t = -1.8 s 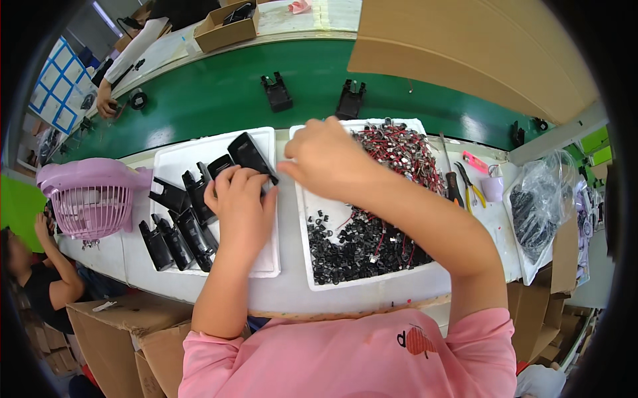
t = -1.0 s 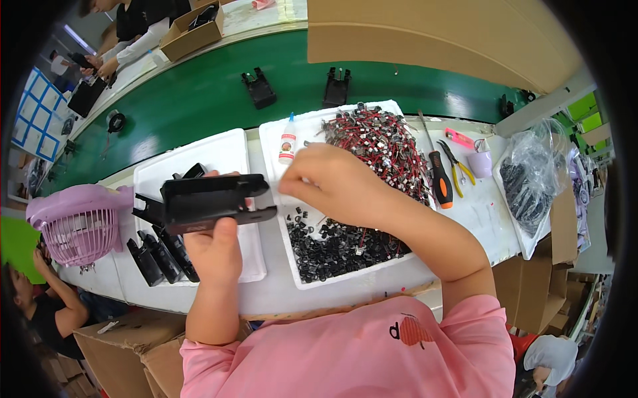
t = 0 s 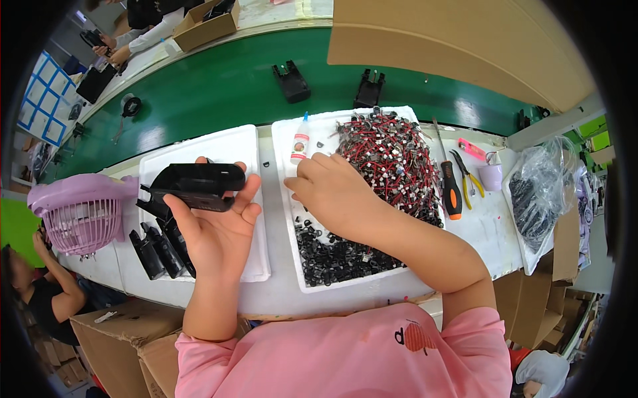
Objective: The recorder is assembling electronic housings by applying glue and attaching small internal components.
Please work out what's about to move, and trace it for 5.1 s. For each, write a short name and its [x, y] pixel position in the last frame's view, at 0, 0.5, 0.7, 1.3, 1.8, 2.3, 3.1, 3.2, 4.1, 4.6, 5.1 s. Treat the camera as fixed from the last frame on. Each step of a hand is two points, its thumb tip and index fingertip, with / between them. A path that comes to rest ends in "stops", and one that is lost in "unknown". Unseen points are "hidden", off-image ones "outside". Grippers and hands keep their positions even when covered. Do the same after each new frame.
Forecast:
black plastic fan housing: [197, 186] [193, 188] [202, 189] [255, 201] [263, 208] [253, 202] [273, 254] [272, 254] [279, 253] [268, 202] [247, 186]
small metal clip: [266, 164] hidden hidden hidden [308, 179] [307, 197] [301, 207] [300, 207] [303, 217] hidden hidden
left hand: [163, 199]/[202, 156] [159, 200]/[196, 155] [165, 200]/[207, 158] [226, 199]/[273, 183] [235, 215]/[284, 187] [235, 219]/[263, 179] [317, 271]/[281, 203] [316, 275]/[279, 204] [321, 270]/[291, 210] [287, 232]/[280, 186] [237, 189]/[262, 170]
right hand: [302, 199]/[297, 186] [270, 167]/[271, 162] [270, 167]/[269, 162] [314, 192]/[301, 184] [311, 190]/[313, 179] [318, 201]/[317, 190] [311, 221]/[318, 214] [312, 224]/[322, 217] [315, 219]/[320, 207] [301, 218]/[310, 208] [302, 153]/[306, 144]

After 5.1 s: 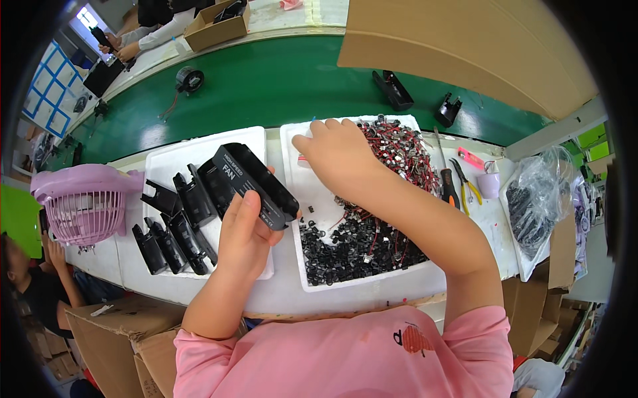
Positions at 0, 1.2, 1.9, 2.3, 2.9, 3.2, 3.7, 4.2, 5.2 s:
black plastic fan housing: [255, 185] [299, 201] [280, 189] [215, 183] [251, 178] [274, 188] [309, 199] [304, 194] [330, 220]
glue bottle with blue nozzle: [304, 154] [400, 211] [403, 186] [291, 126] [301, 140] stops
left hand: [246, 187]/[270, 170] [271, 205]/[310, 187] [255, 200]/[294, 177] [243, 189]/[220, 149] [275, 200]/[245, 146] [226, 184]/[257, 153] [287, 205]/[311, 181] [282, 198]/[310, 177] [335, 254]/[316, 193]
right hand: [308, 156]/[312, 148] [354, 227]/[355, 210] [357, 194]/[360, 175] [300, 141]/[287, 135] [317, 209]/[319, 206] [333, 211]/[331, 206] [341, 203]/[340, 196] [338, 196]/[341, 187] [340, 205]/[348, 198]

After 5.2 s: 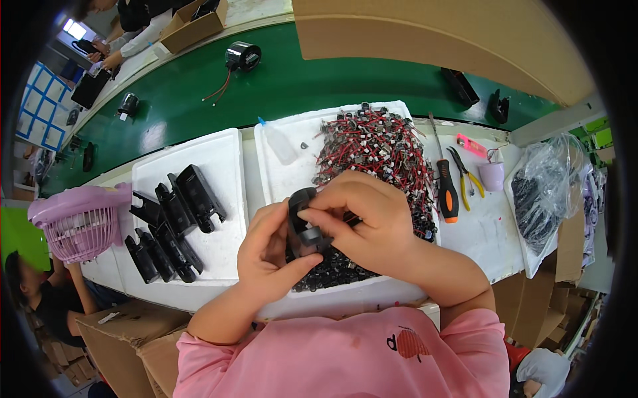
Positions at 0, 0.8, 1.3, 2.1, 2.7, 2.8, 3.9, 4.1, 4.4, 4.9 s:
black plastic fan housing: [307, 227] [310, 229] [243, 208] [271, 215] [289, 232] [289, 232] [239, 193] [249, 192] [249, 202] [259, 209]
glue bottle with blue nozzle: [280, 144] [280, 144] [280, 144] [371, 192] [364, 218] [365, 218] [278, 142] stops
white foam tray: [192, 206] [192, 206] [192, 206] [192, 206] [192, 206] [192, 206] [192, 206] [205, 207] stops
left hand: [315, 262]/[289, 200] [315, 270]/[293, 202] [245, 225]/[238, 181] [250, 217]/[272, 190] [275, 237]/[288, 197] [275, 237]/[288, 198] [222, 190]/[237, 179] [231, 188]/[252, 180] [234, 200]/[246, 184] [236, 205]/[260, 188]
right hand: [313, 214]/[319, 207] [315, 215]/[313, 193] [308, 152]/[302, 144] [339, 199]/[344, 170] [328, 225]/[328, 198] [328, 225]/[328, 199] [293, 201]/[287, 188] [310, 243]/[304, 230] [343, 223]/[333, 210] [332, 203]/[332, 199]

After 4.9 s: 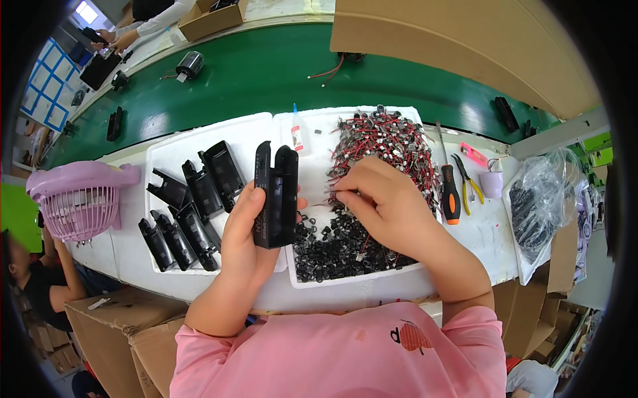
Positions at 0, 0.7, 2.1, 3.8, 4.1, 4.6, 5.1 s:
black plastic fan housing: [275, 196] [291, 203] [326, 224] [299, 179] [336, 79] [351, 88] [351, 88]
black plastic fan housing: [224, 174] [224, 174] [224, 174] [224, 174] [229, 161] [262, 165] [242, 166]
small component with red wires: [332, 192] [333, 195] [329, 202] [313, 149] hidden hidden hidden
left hand: [255, 189]/[277, 176] [264, 194]/[300, 184] [301, 213]/[331, 205] [272, 190]/[271, 171] [253, 176]/[239, 181] [273, 187]/[242, 145] [214, 172]/[252, 158]
right hand: [347, 196]/[348, 191] [343, 203]/[348, 195] [341, 205]/[345, 205] [317, 228]/[316, 218] [339, 100]/[340, 89] [325, 235]/[320, 221] [338, 234]/[333, 225]

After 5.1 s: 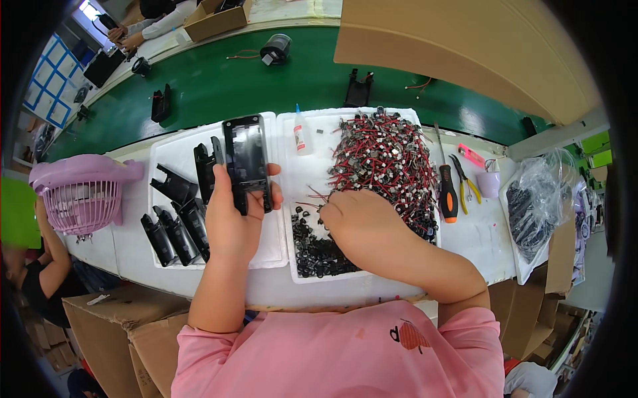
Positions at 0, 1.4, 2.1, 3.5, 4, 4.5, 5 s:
black plastic fan housing: [247, 162] [292, 192] [295, 235] [256, 165] [265, 178] [276, 189] [277, 189]
glue bottle with blue nozzle: [302, 133] [302, 133] [302, 133] [301, 126] [379, 136] [377, 204] [368, 203]
left hand: [219, 167]/[257, 155] [292, 217]/[307, 176] [332, 252]/[301, 196] [244, 171]/[259, 160] [241, 186]/[272, 164] [257, 209]/[284, 175] [264, 209]/[282, 175]
right hand: [339, 230]/[334, 222] [341, 199]/[340, 191] [328, 213]/[338, 209] [314, 146]/[303, 140] [347, 146]/[362, 119] [334, 209]/[339, 200] [326, 211]/[327, 200]

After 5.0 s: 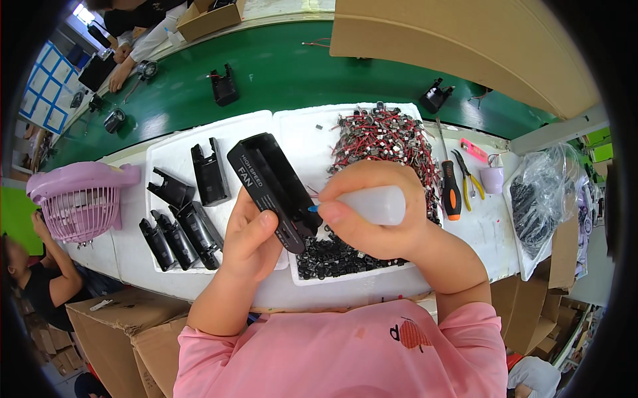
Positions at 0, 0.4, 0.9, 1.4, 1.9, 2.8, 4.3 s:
black plastic fan housing: [274, 192] [272, 189] [260, 181] [229, 189] [265, 186] [280, 195] [328, 225]
glue bottle with blue nozzle: [369, 206] [368, 208] [333, 123] [295, 148] stops
left hand: [260, 214]/[280, 176] [255, 211]/[279, 176] [263, 209]/[269, 170] [244, 212]/[224, 153] [219, 189]/[239, 164] [280, 208]/[282, 166] [340, 259]/[321, 196]
right hand: [325, 215]/[326, 203] [326, 216]/[327, 207] [318, 126]/[312, 109] [324, 192]/[324, 180] [319, 243]/[312, 230] [331, 222]/[327, 214] [338, 217]/[342, 208]

